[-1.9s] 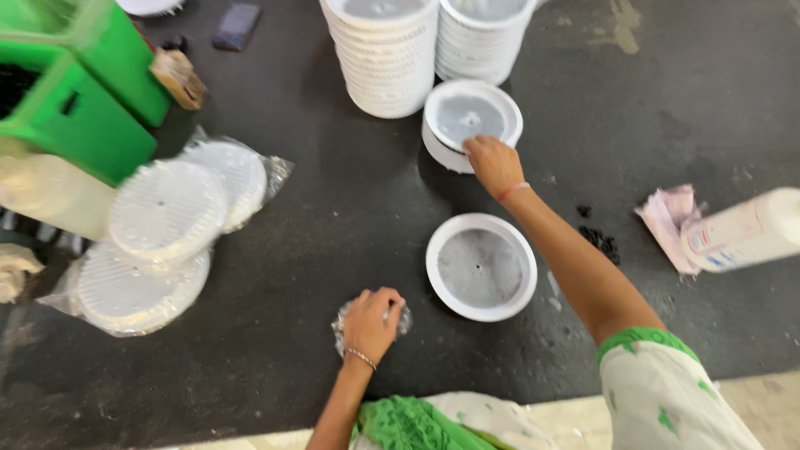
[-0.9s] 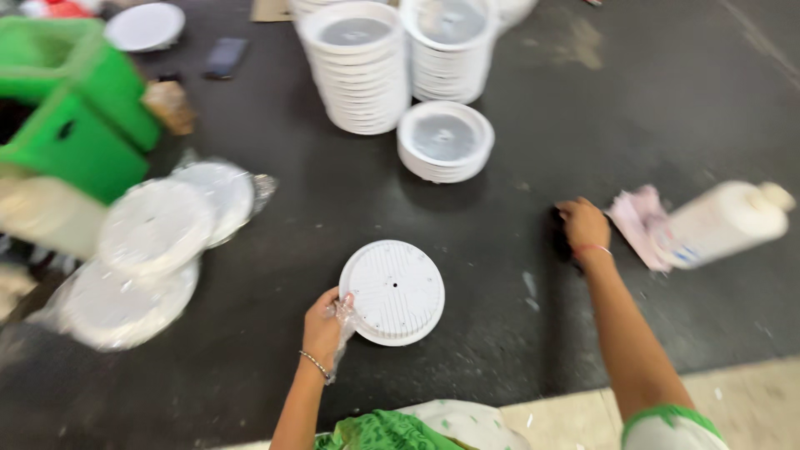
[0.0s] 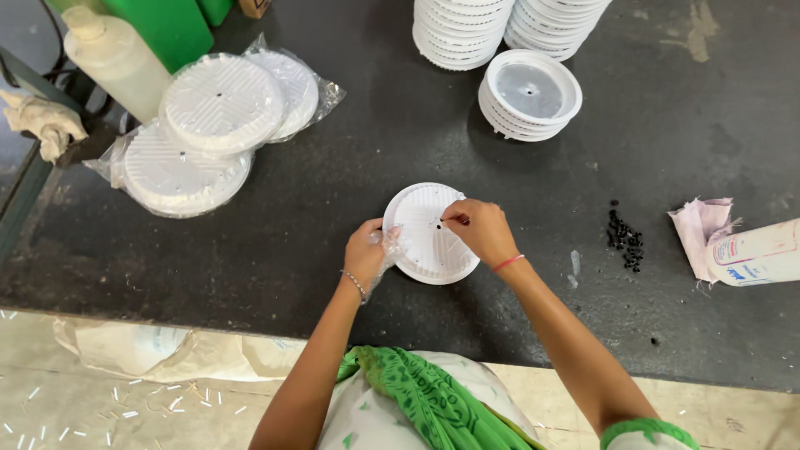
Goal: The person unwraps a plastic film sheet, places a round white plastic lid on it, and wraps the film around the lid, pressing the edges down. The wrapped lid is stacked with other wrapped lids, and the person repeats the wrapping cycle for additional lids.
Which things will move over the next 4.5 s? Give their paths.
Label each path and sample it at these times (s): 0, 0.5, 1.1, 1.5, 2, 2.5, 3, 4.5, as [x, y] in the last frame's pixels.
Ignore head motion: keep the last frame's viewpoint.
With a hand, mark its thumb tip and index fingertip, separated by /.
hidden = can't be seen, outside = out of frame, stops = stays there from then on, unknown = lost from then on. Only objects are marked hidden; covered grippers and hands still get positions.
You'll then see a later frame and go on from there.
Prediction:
round white plastic lid: [432, 233] [437, 234] [438, 234] [437, 234] [437, 234] [437, 235] [438, 235] [485, 177]
right hand: [448, 222]/[447, 217] [448, 231]/[447, 226] [450, 229]/[445, 222] [447, 232]/[446, 223] [447, 230]/[444, 226] [449, 230]/[444, 226] [449, 228]/[443, 220] [540, 172]/[532, 162]

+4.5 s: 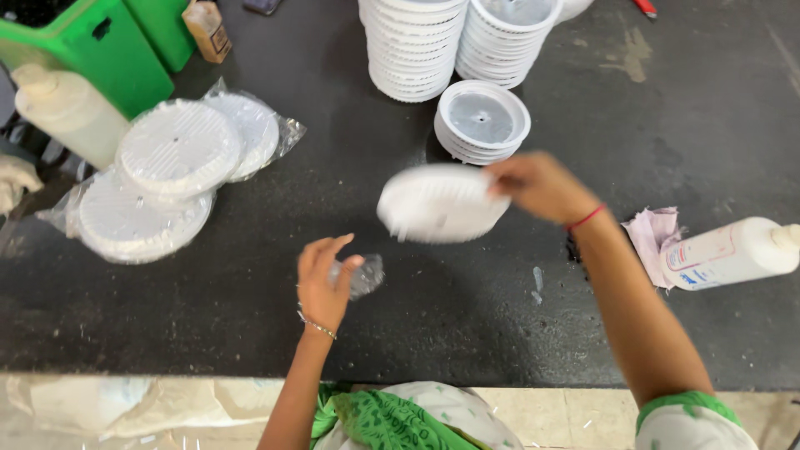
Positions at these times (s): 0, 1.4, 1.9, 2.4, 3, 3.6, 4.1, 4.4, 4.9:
round white plastic lid: [444, 202] hidden [486, 110] stops
round white plastic lid: [179, 149] [179, 149] [179, 149] [192, 156] [276, 250] [296, 270] [298, 248] [297, 241] [294, 275]
round white plastic lid: hidden hidden hidden hidden [317, 244] [331, 266] [334, 245] [332, 237] [329, 269]
clear plastic film bag: [179, 151] [179, 151] [179, 151] [192, 155] [281, 246] [302, 272] [305, 252] [303, 247] [300, 272]
left hand: [360, 263]/[347, 241] [287, 344]/[271, 335] [235, 371]/[232, 365] [102, 371]/[109, 356] [305, 250]/[279, 212] [306, 262]/[307, 254] [321, 287]/[315, 249] [300, 255]/[305, 247] [284, 230]/[286, 228]

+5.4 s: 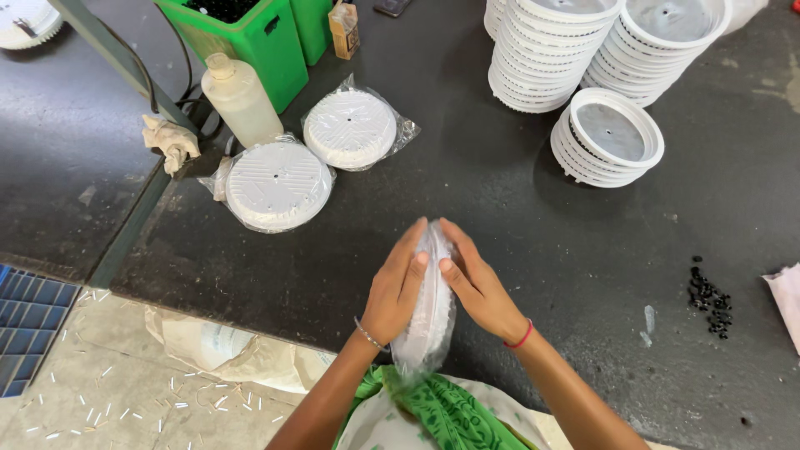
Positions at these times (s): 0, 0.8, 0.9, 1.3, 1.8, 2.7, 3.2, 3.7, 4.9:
round white plastic lid: [419, 300] [419, 299] [421, 303] [436, 315] [459, 326] [483, 294] [484, 290] [533, 287] [580, 276]
round white plastic lid: [441, 301] [443, 294] [445, 298] [469, 310] [482, 318] [494, 323] [484, 311] [525, 300] [574, 282]
clear plastic film bag: [426, 304] [430, 297] [433, 300] [456, 301] [471, 303] [488, 292] [490, 269] [541, 286] [413, 242]
left hand: [419, 259]/[419, 229] [406, 269]/[400, 261] [417, 273]/[408, 256] [434, 291]/[435, 275] [473, 285]/[448, 277] [488, 227]/[471, 247] [469, 205]/[467, 195] [465, 261]/[449, 232] [348, 211]/[353, 212]
right hand: [445, 264]/[442, 229] [467, 259]/[462, 264] [462, 263]/[455, 260] [483, 247]/[483, 244] [492, 240]/[493, 241] [486, 304]/[489, 299] [530, 306]/[529, 301] [592, 240]/[589, 249] [627, 311]/[619, 313]

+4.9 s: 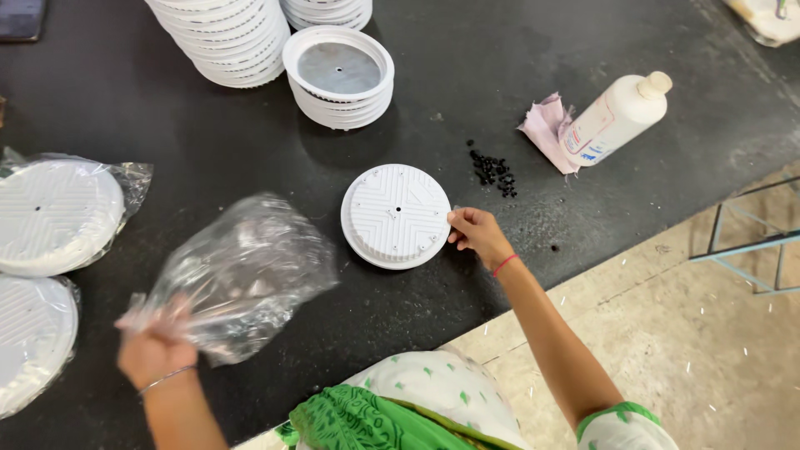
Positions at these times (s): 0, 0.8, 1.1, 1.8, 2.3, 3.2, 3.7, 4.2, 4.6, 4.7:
round white plastic lid: [398, 214] [400, 213] [400, 213] [400, 213] [400, 213] [400, 213] [423, 208] [403, 65] [336, 54] [337, 56]
clear plastic film bag: [238, 280] [307, 291] [312, 289] [308, 296] [310, 300] [311, 305] [341, 313] [323, 320] [309, 310] [314, 301]
small black rubber grommet: hidden hidden hidden [473, 180] [398, 207] [400, 208] [425, 200] [383, 133] [336, 60] [337, 61]
left hand: [134, 302]/[141, 298] [301, 285]/[307, 274] [324, 269]/[320, 274] [329, 269]/[323, 279] [331, 273]/[339, 257] [341, 260]/[335, 261] [369, 270]/[376, 237] [351, 264]/[346, 246] [353, 273]/[360, 249] [360, 271]/[369, 249]
right hand: [453, 213]/[450, 218] [481, 180]/[480, 174] [484, 178]/[483, 172] [478, 184]/[478, 176] [409, 207]/[402, 200] [410, 207]/[397, 172] [460, 173]/[460, 183] [432, 100]/[432, 84] [351, 96]/[341, 85] [358, 101]/[348, 86]

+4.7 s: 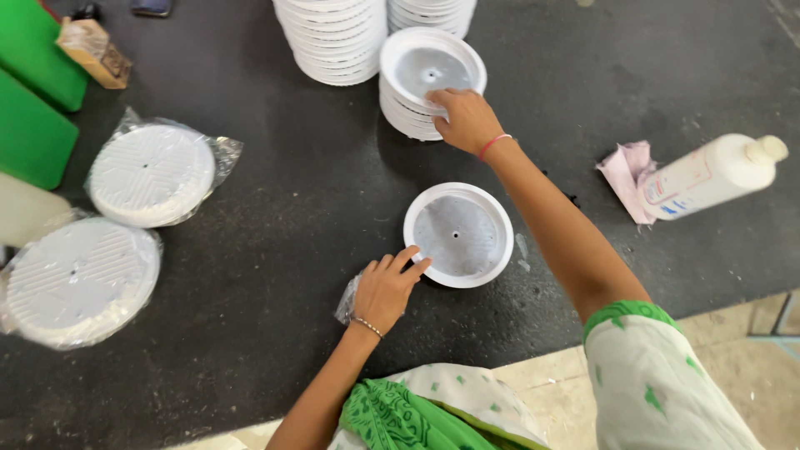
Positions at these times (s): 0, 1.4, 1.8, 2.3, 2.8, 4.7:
round white plastic lid: [458, 235] [407, 261] [409, 260] [409, 260] [410, 256] hidden
left hand: [411, 279]/[424, 260] [370, 263]/[363, 256] [372, 263]/[364, 256] [372, 263]/[364, 256] [374, 262]/[362, 248] [276, 374]/[258, 378]
right hand: [440, 114]/[434, 99] [418, 263]/[409, 252] [418, 264]/[408, 251] [414, 258]/[393, 205] [415, 239]/[401, 184] [435, 200]/[431, 186]

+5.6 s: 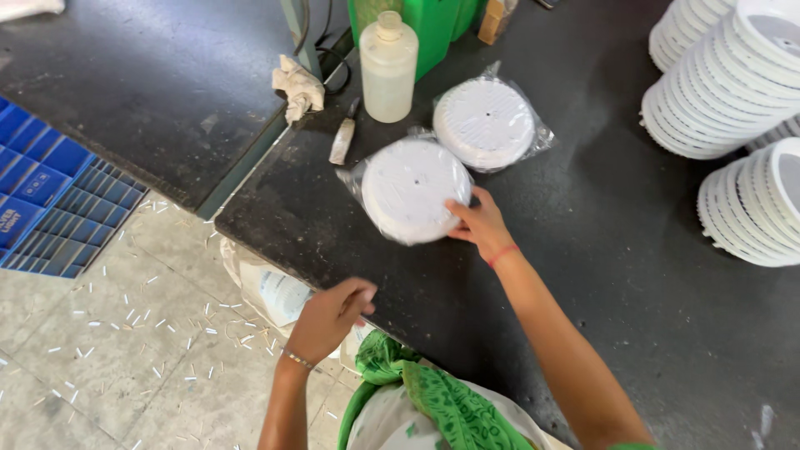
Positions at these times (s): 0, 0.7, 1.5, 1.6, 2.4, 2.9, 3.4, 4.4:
round white plastic lid: [415, 190] [592, 295] [557, 273] [547, 267] [587, 314] [570, 314] [565, 316] [573, 317]
round white plastic lid: hidden [588, 292] [569, 274] [556, 267] [571, 318] [560, 318] stops
clear plastic film bag: [409, 190] [638, 306] [607, 292] [586, 282] [643, 338] [628, 344] [619, 344] [589, 319]
left hand: [369, 296]/[371, 291] [584, 313]/[583, 257] [525, 245]/[529, 241] [490, 232]/[490, 226] [622, 306]/[619, 300] [637, 328]/[632, 319] [498, 259]/[490, 249] [525, 235]/[517, 235]
right hand: [447, 203]/[465, 188] [617, 305]/[611, 265] [606, 278]/[605, 271] [615, 278]/[615, 276] [646, 323]/[638, 305] [627, 361]/[621, 333] [644, 353]/[653, 321] [637, 340]/[623, 339]

